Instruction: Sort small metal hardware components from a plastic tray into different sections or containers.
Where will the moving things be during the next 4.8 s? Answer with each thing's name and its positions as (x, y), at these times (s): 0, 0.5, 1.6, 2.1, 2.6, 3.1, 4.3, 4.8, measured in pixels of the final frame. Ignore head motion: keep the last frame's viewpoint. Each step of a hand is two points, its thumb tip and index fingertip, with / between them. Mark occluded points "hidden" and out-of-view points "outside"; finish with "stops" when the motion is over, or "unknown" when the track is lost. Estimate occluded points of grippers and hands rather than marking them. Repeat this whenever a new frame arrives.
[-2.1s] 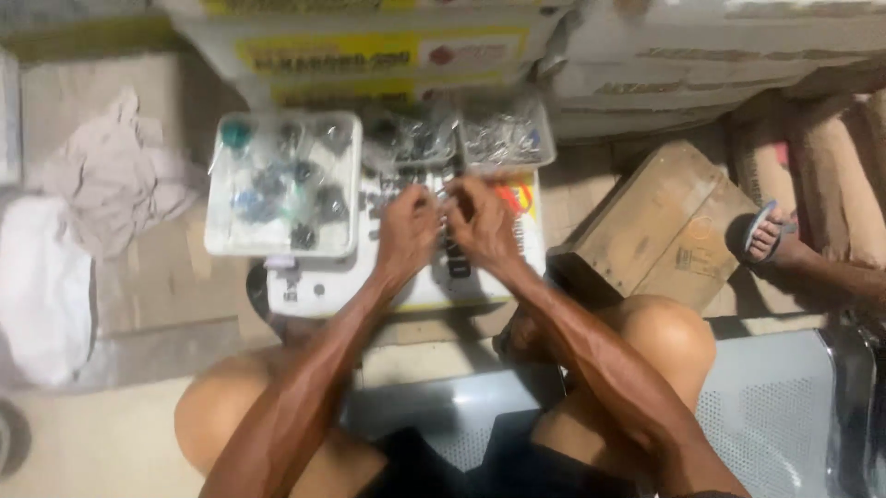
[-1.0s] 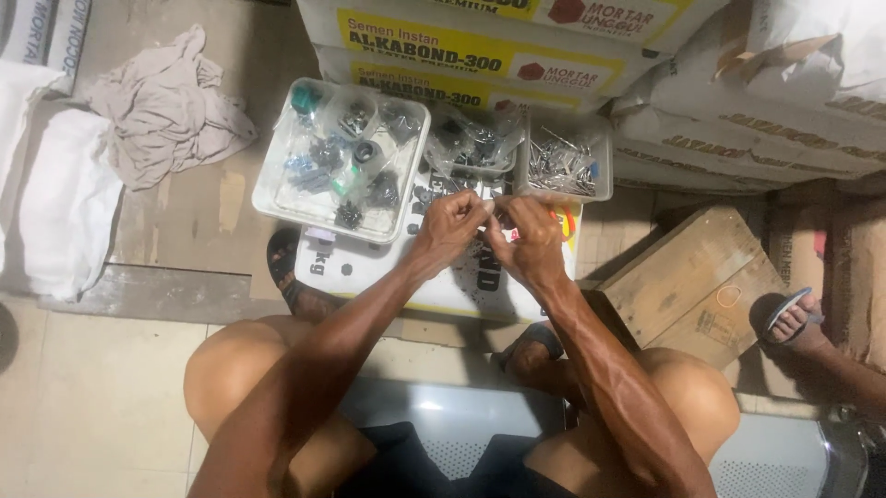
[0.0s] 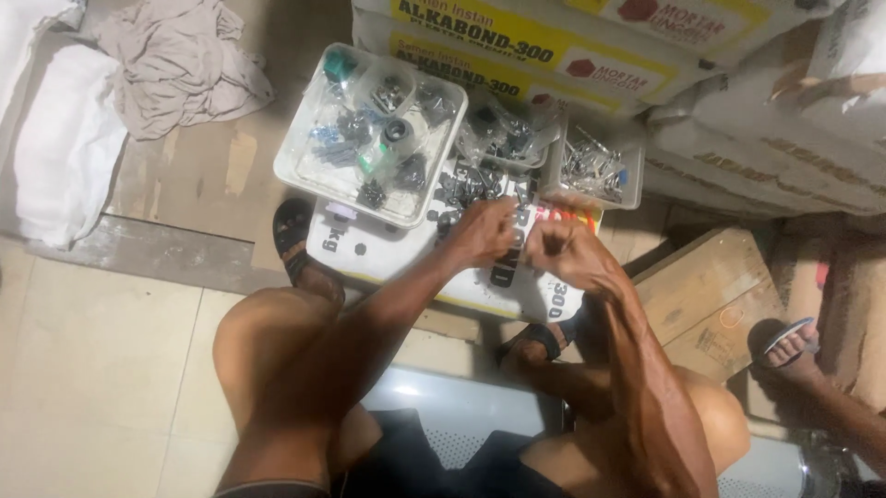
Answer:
left hand: (515, 230)/(505, 233) (483, 216)/(482, 219) (496, 231)/(503, 231) (494, 231)/(495, 243) (503, 228)/(503, 221) (479, 225)/(481, 228) (506, 219)/(511, 224) (497, 221)/(497, 231)
right hand: (524, 265)/(526, 262) (528, 231)/(532, 225) (512, 221)/(516, 221) (527, 224)/(523, 222) (510, 224)/(502, 219) (532, 234)/(532, 232) (540, 213)/(528, 203) (524, 223)/(517, 213)

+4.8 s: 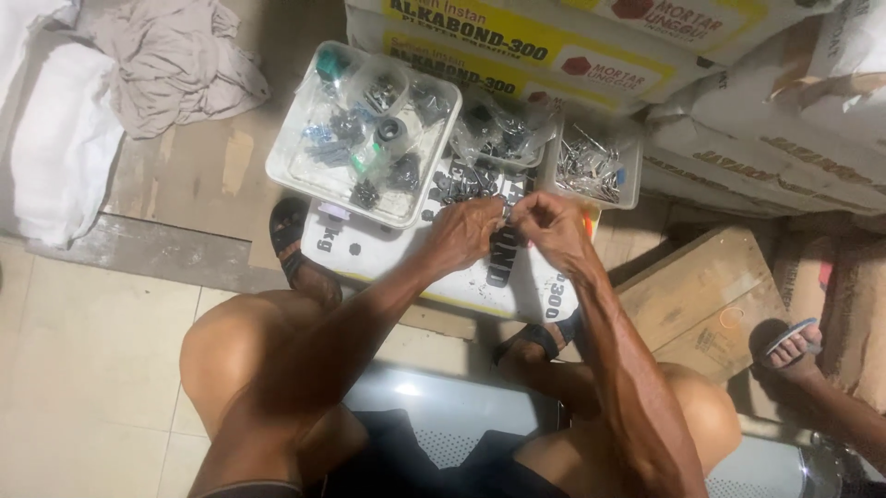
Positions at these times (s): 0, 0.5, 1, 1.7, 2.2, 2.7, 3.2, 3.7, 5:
small metal screw: (508, 210) (515, 206) (520, 235) hidden hidden hidden hidden hidden hidden
left hand: (494, 221)/(493, 230) (509, 213)/(500, 205) (494, 211)/(498, 210) (473, 221)/(471, 221) (485, 214)/(490, 215) (498, 215)/(496, 223) (517, 209)/(513, 207) (479, 217)/(479, 222) (499, 215)/(497, 221)
right hand: (520, 223)/(513, 212) (509, 214)/(509, 202) (518, 247)/(515, 236) (504, 203)/(497, 190) (523, 208)/(513, 201) (528, 215)/(521, 203) (528, 217)/(522, 209) (529, 234)/(526, 224) (522, 208)/(524, 197)

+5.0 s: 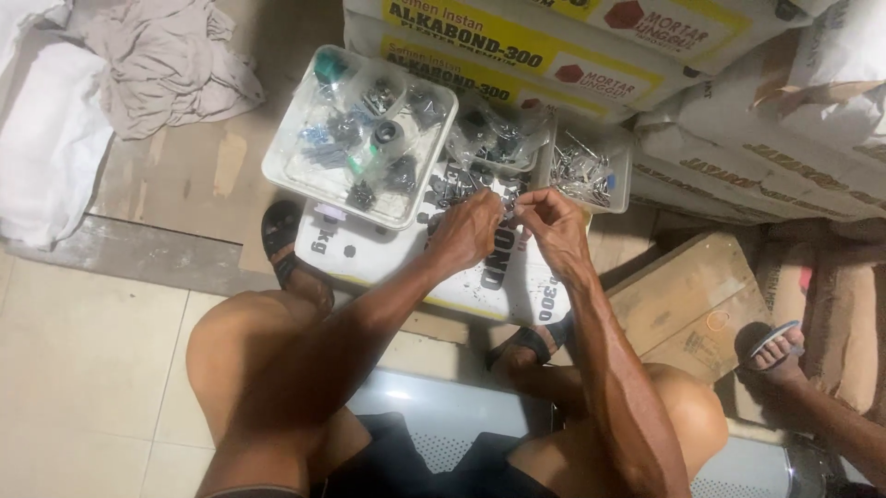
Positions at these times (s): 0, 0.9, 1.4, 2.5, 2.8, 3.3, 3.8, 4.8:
small metal screw: (511, 205) (505, 217) (500, 237) hidden hidden hidden hidden hidden
left hand: (493, 220)/(492, 225) (497, 227)/(496, 224) (495, 235)/(485, 242) (469, 235)/(470, 244) (481, 228)/(490, 202) (486, 221)/(490, 226) (486, 212)/(490, 217) (459, 242)/(455, 246)
right hand: (516, 212)/(518, 202) (517, 229)/(512, 214) (502, 247)/(507, 242) (482, 216)/(487, 208) (512, 222)/(508, 216) (518, 218)/(515, 206) (516, 224)/(505, 210) (491, 216)/(490, 203)

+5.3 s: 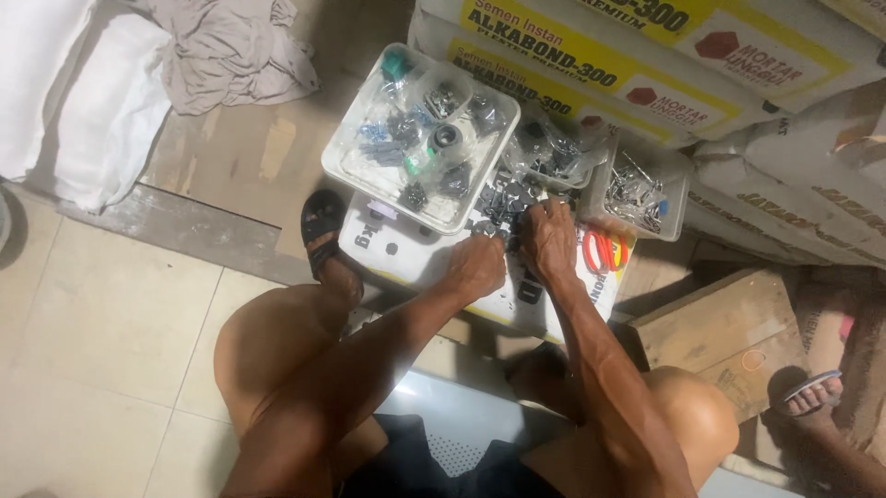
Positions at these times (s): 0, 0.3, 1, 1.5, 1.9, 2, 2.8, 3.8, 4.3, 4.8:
small metal screw: hidden hidden hidden hidden hidden hidden hidden (559, 217) (574, 236) hidden
left hand: (497, 256)/(494, 260) (503, 257)/(501, 255) (542, 234)/(542, 239) (565, 225)/(551, 213) (525, 219)/(522, 223) (530, 226)/(525, 229) (500, 260)/(496, 264) (544, 217)/(546, 219) (525, 232)/(523, 227) (497, 286)/(493, 286)
right hand: (529, 234)/(532, 222) (532, 248)/(539, 228) (571, 239)/(568, 227) (569, 232)/(566, 220) (565, 240)/(566, 227) (566, 240)/(567, 229) (538, 231)/(537, 220) (570, 232)/(561, 219) (573, 244)/(572, 233) (522, 222)/(514, 198)

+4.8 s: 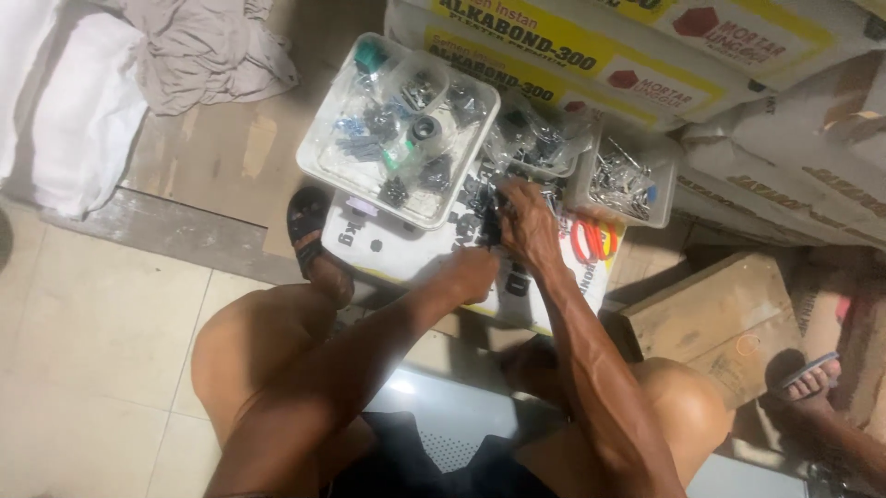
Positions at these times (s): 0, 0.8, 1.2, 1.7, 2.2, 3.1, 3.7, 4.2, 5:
small metal screw: hidden hidden (528, 222) (534, 230) (534, 227) (572, 235) hidden hidden hidden
small metal screw: hidden hidden hidden hidden hidden hidden (552, 236) (527, 227) hidden
left hand: (483, 281)/(479, 281) (476, 261)/(475, 264) (510, 231)/(526, 211) (510, 228)/(515, 234) (522, 228)/(521, 232) (497, 226)/(498, 225) (497, 235)/(498, 231) (521, 226)/(519, 232) (486, 242)/(483, 239)
right hand: (504, 215)/(496, 191) (501, 238)/(507, 227) (528, 235)/(529, 222) (547, 234)/(545, 221) (536, 236)/(537, 227) (571, 241)/(567, 237) (542, 242)/(537, 231) (529, 239)/(531, 224) (552, 236)/(562, 229)

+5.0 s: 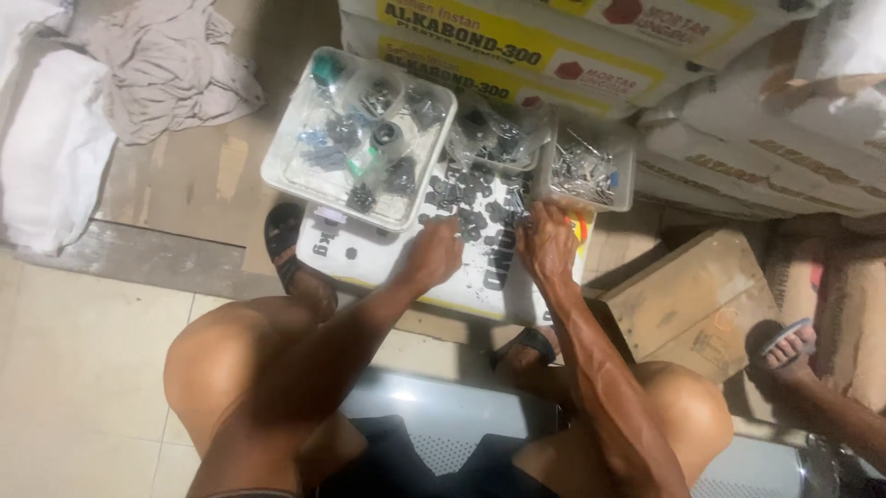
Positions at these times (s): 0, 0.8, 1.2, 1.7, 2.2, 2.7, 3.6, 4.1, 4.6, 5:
small metal screw: hidden (476, 213) (502, 221) (510, 210) hidden hidden hidden hidden hidden hidden
left hand: (458, 239)/(455, 236) (466, 224)/(472, 206) (483, 234)/(483, 240) (495, 201)/(485, 192) (469, 220)/(470, 225) (461, 273)/(456, 275) (486, 229)/(488, 231) (488, 221)/(487, 224) (478, 211)/(479, 216) (461, 236)/(462, 239)
right hand: (522, 227)/(530, 219) (476, 214)/(480, 216) (517, 230)/(509, 221) (512, 224)/(511, 211) (522, 231)/(525, 226) (484, 221)/(484, 212) (519, 219)/(514, 203) (510, 226)/(503, 214) (508, 234)/(508, 221) (516, 232)/(513, 230)

